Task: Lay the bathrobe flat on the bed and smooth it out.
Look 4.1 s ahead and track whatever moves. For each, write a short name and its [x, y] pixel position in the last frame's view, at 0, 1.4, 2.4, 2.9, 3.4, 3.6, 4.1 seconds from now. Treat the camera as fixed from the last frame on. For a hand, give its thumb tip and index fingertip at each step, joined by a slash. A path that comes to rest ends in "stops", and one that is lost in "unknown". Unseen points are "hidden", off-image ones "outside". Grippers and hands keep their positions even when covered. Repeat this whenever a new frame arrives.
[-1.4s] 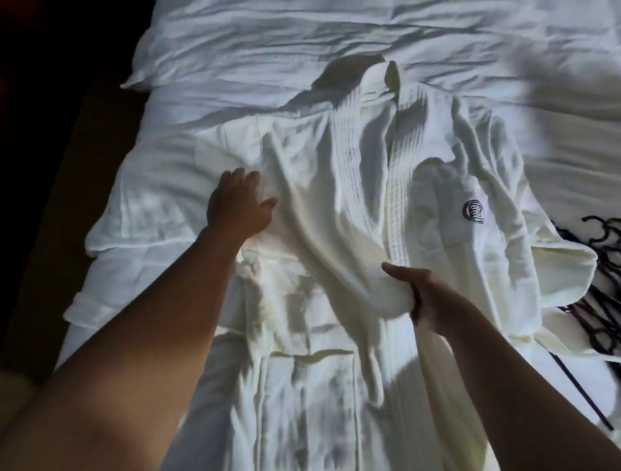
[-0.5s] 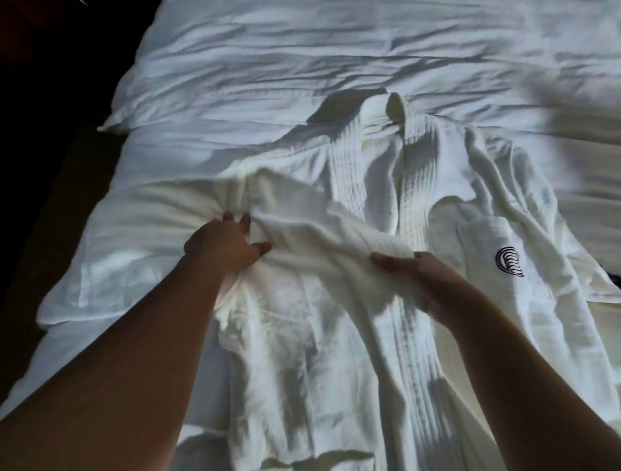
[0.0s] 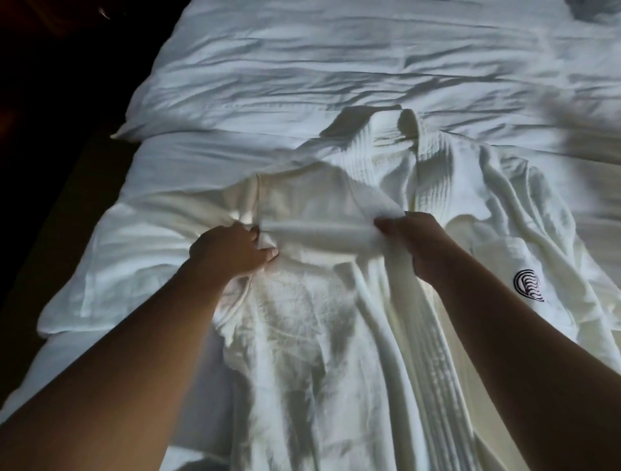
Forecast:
white bathrobe with chest logo: [393, 340] [363, 277] [303, 259] [304, 261] [306, 257] [300, 260] [356, 330]
left hand: [276, 249]/[256, 232] [243, 211]/[232, 187] [136, 215]/[123, 218] unknown
right hand: [374, 231]/[372, 227] [293, 172]/[292, 159] [281, 173]/[284, 163] [283, 174]/[286, 165] [282, 175]/[285, 167] [283, 173]/[286, 164] [292, 241]/[288, 176]

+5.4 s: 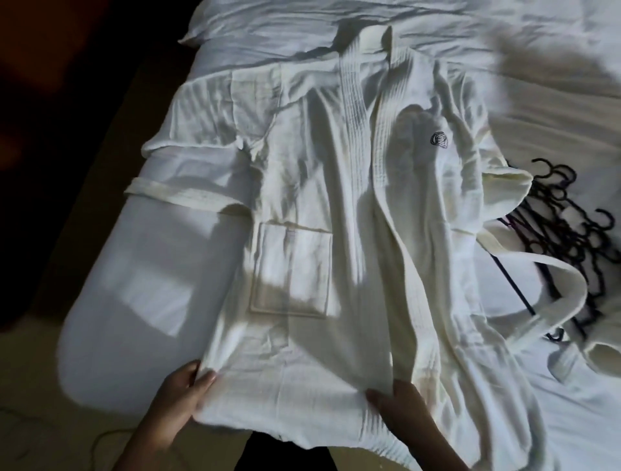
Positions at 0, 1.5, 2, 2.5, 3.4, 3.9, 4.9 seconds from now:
white bathrobe with chest logo: [359, 243] [385, 260] [398, 276] [387, 261] [393, 252] [384, 213] [381, 161]
left hand: [220, 376]/[217, 377] [398, 445]/[395, 439] [410, 451]/[414, 438] outside [387, 380]/[392, 386] [436, 197]/[417, 182] [446, 171]/[422, 128]
right hand: [363, 397]/[370, 396] outside/[590, 456] outside/[539, 461] outside/[561, 470] [565, 397]/[576, 435] [516, 197]/[530, 194] [580, 148]/[589, 135]

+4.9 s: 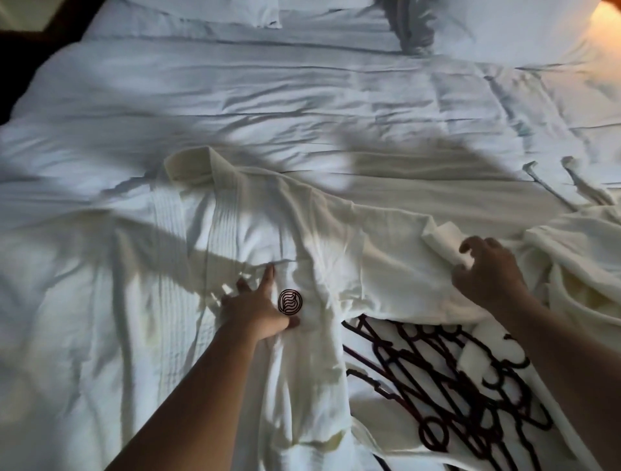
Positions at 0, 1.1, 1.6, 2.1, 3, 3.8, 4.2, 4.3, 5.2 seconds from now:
white bathrobe with chest logo: [199, 335] [202, 308] [202, 291] [228, 278] [226, 278] [222, 269] [230, 272] [231, 283] [206, 374]
left hand: [300, 321]/[267, 262] [302, 318]/[270, 257] [298, 318]/[267, 258] [234, 197]/[221, 195] [229, 206]/[228, 211] [192, 161]/[191, 156] [237, 213]/[219, 210] [238, 241]/[221, 255] [206, 449]/[195, 433]
right hand: [456, 268]/[462, 248] [322, 220]/[333, 189] [312, 194]/[323, 192] [316, 196]/[327, 194] [315, 194]/[322, 183] [316, 195]/[322, 185] [316, 195]/[323, 185] [317, 195]/[323, 185] outside

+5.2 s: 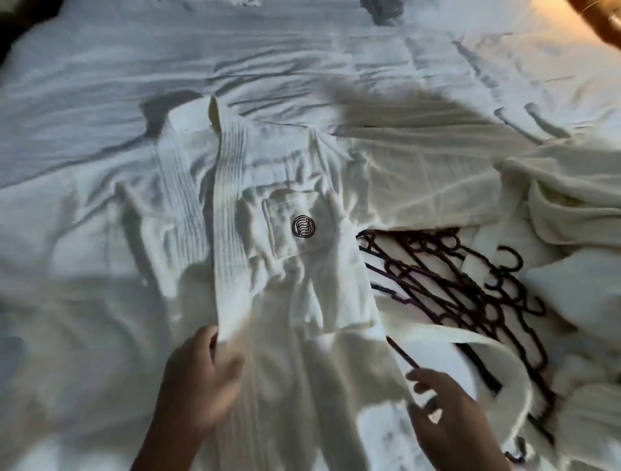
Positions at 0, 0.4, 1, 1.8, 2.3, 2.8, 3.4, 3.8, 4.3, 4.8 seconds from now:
white bathrobe with chest logo: [233, 296] [216, 346] [223, 369] [226, 374] [224, 380] [224, 378] [228, 401] [212, 360] [207, 351] [207, 347]
white bathrobe belt: [490, 350] [490, 350] [490, 350] [490, 350] [490, 350] [490, 350] [490, 350] [514, 376] outside outside
left hand: [243, 359]/[228, 353] [231, 458]/[224, 470] outside outside outside outside outside [389, 436]/[351, 355] [383, 417]/[352, 342] [379, 412]/[351, 339]
right hand: [399, 419]/[398, 387] [427, 458]/[438, 458] outside outside outside outside outside [551, 429]/[543, 398] outside [506, 419]/[502, 411]

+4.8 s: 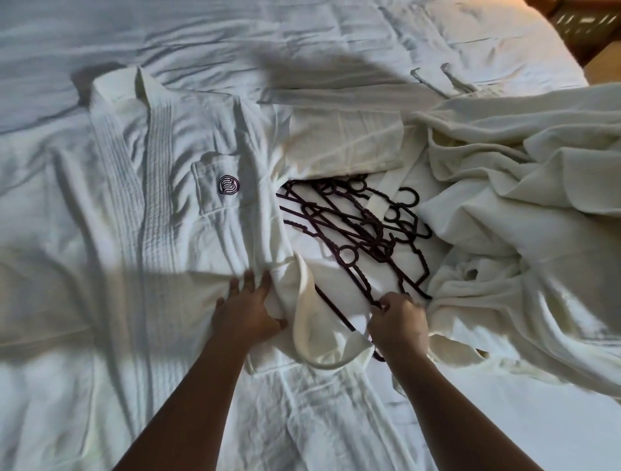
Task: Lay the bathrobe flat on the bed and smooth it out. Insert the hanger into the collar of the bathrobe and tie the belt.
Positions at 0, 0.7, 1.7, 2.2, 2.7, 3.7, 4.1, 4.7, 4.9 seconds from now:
white bathrobe with chest logo: [155, 291] [163, 273] [163, 273] [201, 233] [207, 219] stops
dark plastic hanger: [340, 254] [317, 220] [197, 191] [175, 123] [140, 107] [129, 105] [118, 96] stops
left hand: [286, 318]/[266, 265] [281, 313]/[268, 268] [137, 269]/[149, 255] [82, 146]/[64, 129] [93, 142]/[64, 119] [97, 145]/[92, 122] [97, 147]/[85, 129] [96, 148]/[75, 121] [96, 149]/[76, 122]
right hand: [380, 311]/[380, 308] [399, 243]/[388, 247] [242, 208]/[240, 204] [211, 131]/[208, 125] [178, 104]/[171, 100] [165, 94]/[162, 87] [154, 129]/[168, 135] [189, 108]/[186, 109] [181, 107]/[188, 104]

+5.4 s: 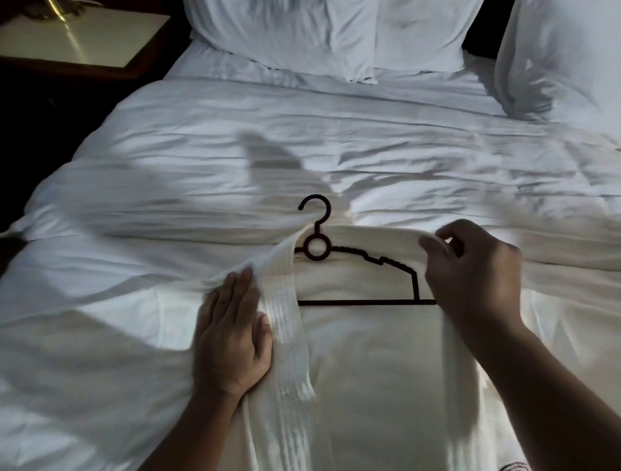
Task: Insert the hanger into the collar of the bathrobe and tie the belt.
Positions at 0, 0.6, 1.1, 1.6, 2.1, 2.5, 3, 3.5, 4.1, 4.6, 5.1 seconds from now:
white bathrobe with chest logo: [330, 384] [325, 387] [326, 387] [328, 398] [327, 424] outside stops
left hand: [259, 315]/[252, 282] [257, 314]/[252, 276] [257, 314]/[250, 275] [257, 314]/[257, 277] [256, 311]/[257, 277] outside unknown
right hand: [424, 234]/[438, 246] [346, 289]/[357, 253] [332, 306]/[344, 256] [343, 310]/[365, 266] [339, 307]/[358, 267] outside outside unknown

